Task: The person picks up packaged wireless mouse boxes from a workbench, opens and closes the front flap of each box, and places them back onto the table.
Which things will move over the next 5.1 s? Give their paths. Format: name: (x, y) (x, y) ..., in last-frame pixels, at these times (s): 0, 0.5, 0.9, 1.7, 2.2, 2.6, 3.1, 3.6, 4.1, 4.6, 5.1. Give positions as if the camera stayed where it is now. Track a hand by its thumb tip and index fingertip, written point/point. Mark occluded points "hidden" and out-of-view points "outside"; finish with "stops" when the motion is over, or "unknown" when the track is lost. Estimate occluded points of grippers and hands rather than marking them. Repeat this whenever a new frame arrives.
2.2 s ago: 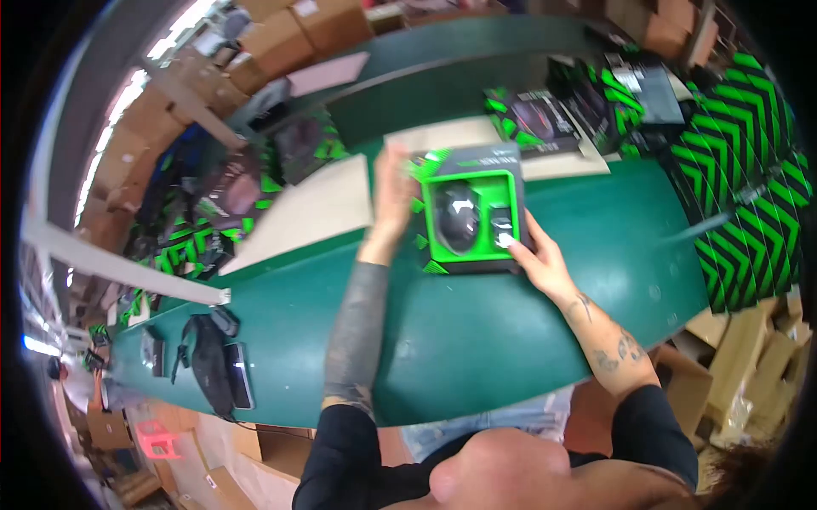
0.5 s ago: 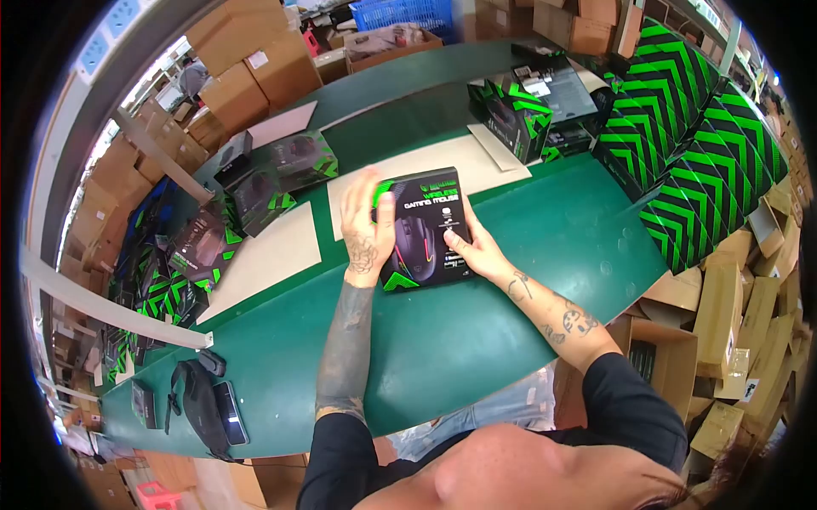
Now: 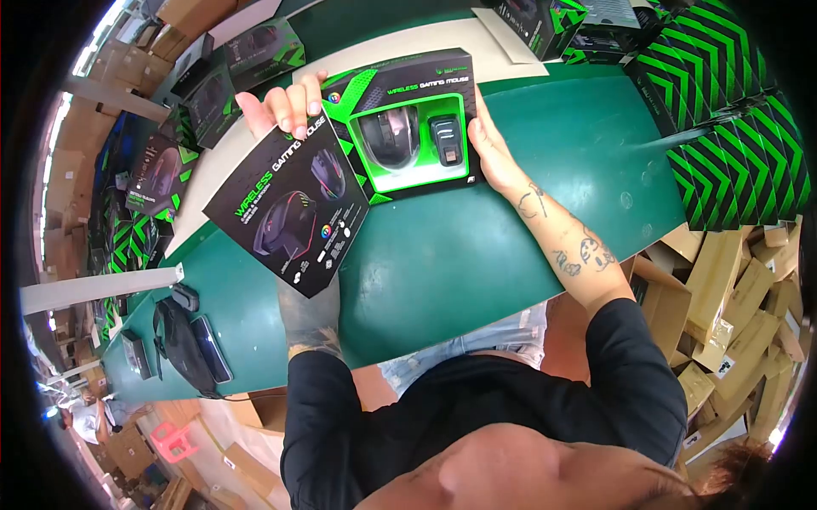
black and green mouse box: (408, 127) (373, 86) (310, 64) (283, 78) stops
black and green mouse box: (543, 22) (543, 22) (528, 3) (420, 96) (452, 137) (425, 110) (424, 141) (431, 140) (290, 40) (294, 25) (294, 25)
black and green mouse box: (606, 13) (606, 13) (606, 13) (606, 13) (606, 13) (606, 13) (606, 13) (606, 13) (606, 13) outside (411, 110)
left hand: (236, 99)/(286, 127) (311, 75)/(295, 79) (325, 96)/(286, 98) (328, 72)/(331, 77) (396, 116)/(385, 78) (395, 79)/(348, 40) (241, 98)/(290, 139) (301, 96)/(354, 91) (289, 93)/(290, 90) (366, 94)/(363, 98) (368, 93)/(374, 76)
right hand: (476, 116)/(469, 80) (482, 99)/(474, 80) (543, 8)/(588, 6) (505, 109)/(498, 86) (538, 124)/(508, 86) (479, 134)/(493, 77) (472, 131)/(472, 92) (495, 120)/(479, 89) (494, 102)/(480, 96) (581, 5)/(589, 15) (499, 122)/(492, 88)

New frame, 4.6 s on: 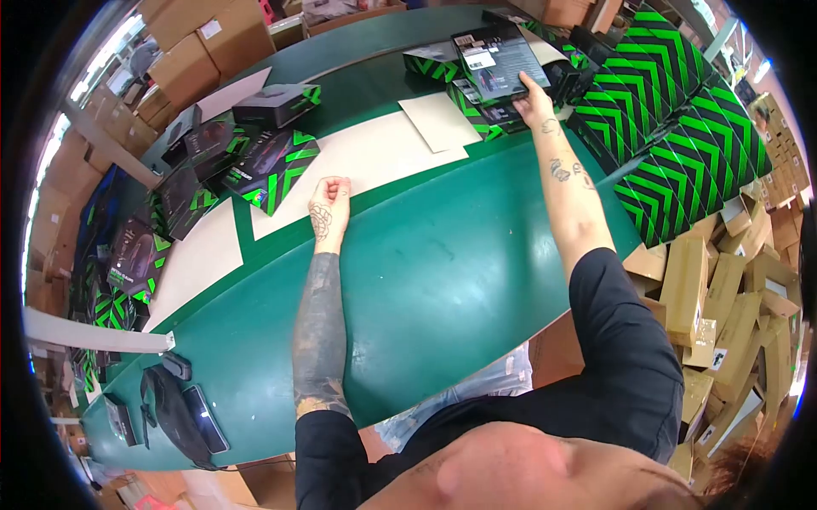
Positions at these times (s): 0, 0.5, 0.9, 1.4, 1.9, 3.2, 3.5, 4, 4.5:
black and green mouse box: (500, 64) (400, 188) (403, 222) (433, 194) (451, 206) (453, 214) (466, 240) (481, 244) (336, 194)
left hand: (346, 178)/(343, 182) (352, 176)/(354, 162) (368, 183)/(355, 153) (375, 150)/(375, 143) (388, 214)/(399, 170) (389, 158)/(409, 160) (375, 177)/(414, 176) (421, 188)/(437, 185) (292, 211)/(284, 199)
right hand: (521, 74)/(529, 82) (462, 194)/(455, 165) (463, 204)/(444, 167) (462, 180)/(433, 181) (465, 180)/(448, 185) (485, 178)/(477, 155) (481, 188)/(471, 177) (513, 196)/(476, 182) (484, 168)/(480, 162)

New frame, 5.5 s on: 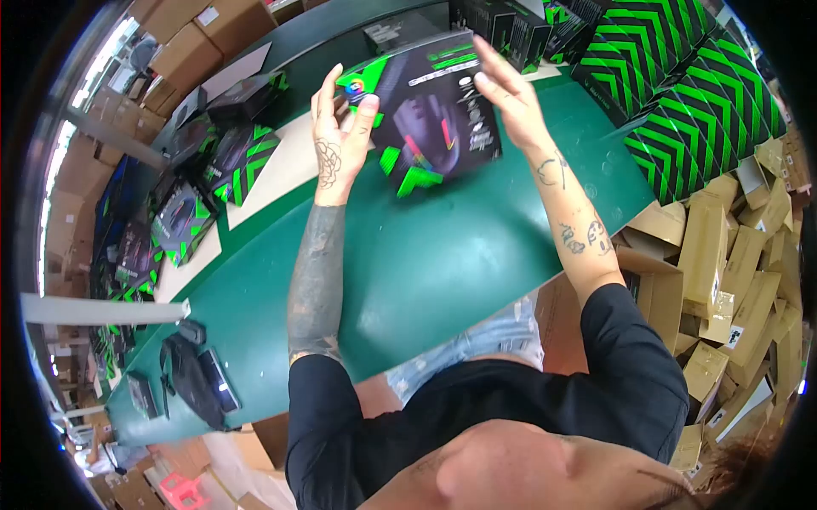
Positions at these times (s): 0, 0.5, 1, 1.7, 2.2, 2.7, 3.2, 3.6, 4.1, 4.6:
black and green mouse box: (428, 115) (405, 175) (399, 182) (223, 137) (184, 178) stops
black and green mouse box: (406, 29) (406, 29) (406, 29) (406, 29) (372, 46) (378, 39) (433, 102) (386, 153) (400, 147) (409, 148)
left hand: (375, 99)/(341, 72) (371, 135)/(359, 118) (248, 162)/(296, 192) (234, 172)/(232, 172) (313, 159)/(304, 158) (317, 158)/(311, 159) (319, 155)/(312, 156) (349, 124)/(324, 122) (355, 112)/(352, 114) (277, 123)/(326, 147)
right hand: (474, 80)/(471, 47) (450, 130)/(432, 105) (450, 141)/(451, 107) (428, 141)/(425, 131) (393, 50)/(417, 38) (393, 99)/(405, 74) (495, 93)/(492, 96) (429, 161)/(430, 134) (448, 145)/(442, 121) (461, 142)/(451, 118)

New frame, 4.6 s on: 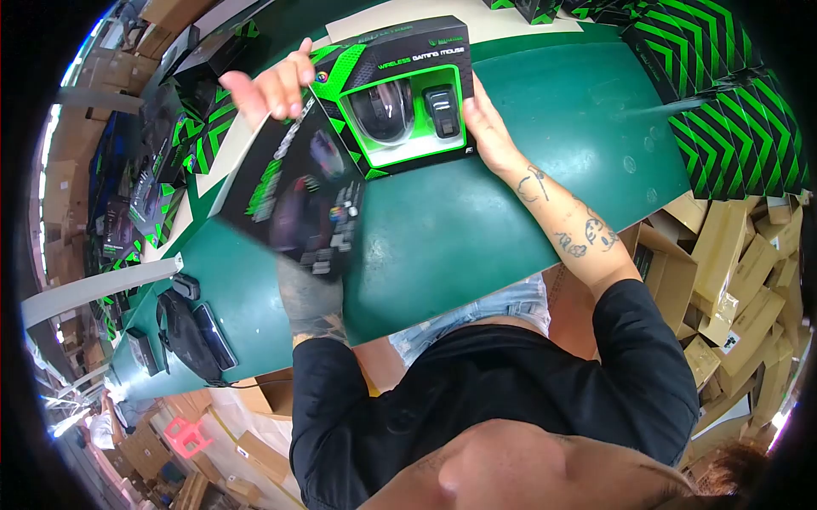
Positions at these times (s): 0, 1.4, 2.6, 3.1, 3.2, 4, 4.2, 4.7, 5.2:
black and green mouse box: (402, 99) (249, 69) stops
black and green mouse box: outside outside outside outside outside (391, 79) (410, 90) (451, 177) (453, 60)
left hand: (224, 85)/(288, 107) (169, 118)/(159, 112) outside (183, 406)/(202, 366) (218, 219)/(239, 191) (325, 50)/(310, 32) (367, 50)/(339, 34) (410, 111)/(421, 77) (423, 90)/(388, 47)
right hand: (473, 95)/(463, 61) (447, 95)/(435, 97) (438, 100)/(436, 96) outside outside (475, 98)/(473, 61) (464, 109)/(470, 65) (526, 130)/(483, 71) (516, 100)/(508, 56)

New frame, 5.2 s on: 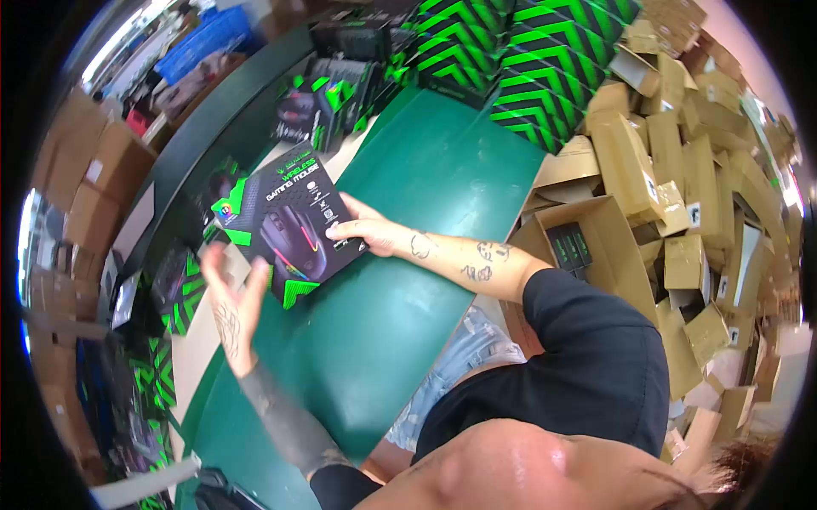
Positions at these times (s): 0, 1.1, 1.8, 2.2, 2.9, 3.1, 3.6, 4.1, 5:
black and green mouse box: (287, 227) (281, 289) (149, 326) (139, 354) stops
black and green mouse box: (221, 186) (221, 186) (221, 186) (207, 216) (220, 320) (263, 315) (285, 252) (269, 264) (186, 270)
left hand: (267, 271)/(235, 252) (167, 326)/(212, 333) (154, 341)/(147, 349) (198, 242)/(195, 251) (184, 324)/(156, 306) (225, 295)/(203, 266) (233, 248)/(222, 236) (161, 304)/(198, 319) (167, 300)/(154, 318)
right hand: (328, 234)/(316, 199) (320, 263)/(306, 221) (302, 270)/(294, 260) (220, 210)/(235, 196) (265, 295)/(221, 215) (303, 308)/(280, 257) (315, 210)/(298, 217) (309, 229)/(303, 217) (316, 195)/(316, 193)

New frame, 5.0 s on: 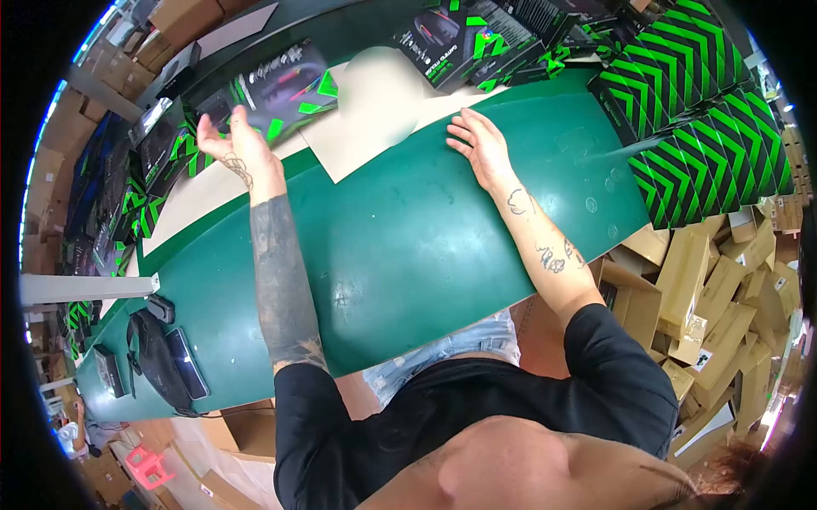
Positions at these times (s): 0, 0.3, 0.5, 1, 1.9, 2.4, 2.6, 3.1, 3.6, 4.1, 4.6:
black and green mouse box: (449, 45) (434, 41) (411, 52) (390, 82) (417, 190) (435, 188) (352, 108) (228, 74) stops
black and green mouse box: (511, 38) (511, 38) (511, 38) (511, 38) (511, 38) (511, 38) (511, 38) (458, 51) (383, 142) (426, 164) (455, 191)
left hand: (240, 107)/(210, 118) (305, 90)/(291, 84) (306, 90)/(293, 83) (377, 122)/(360, 104) (248, 115)/(310, 164) (383, 116)/(384, 118) (278, 91)/(282, 91) (309, 90)/(298, 88) (345, 124)/(313, 74) (383, 118)/(387, 100) (405, 119)/(410, 117)
right hand: (469, 111)/(460, 110) (430, 65)/(436, 79) (429, 69)/(435, 82) (398, 85)/(409, 73) (468, 150)/(464, 93) (490, 111)/(455, 99) (481, 102)/(471, 100) (460, 71)/(496, 67) (437, 141)/(460, 99) (446, 140)/(476, 94) (556, 127)/(535, 112)

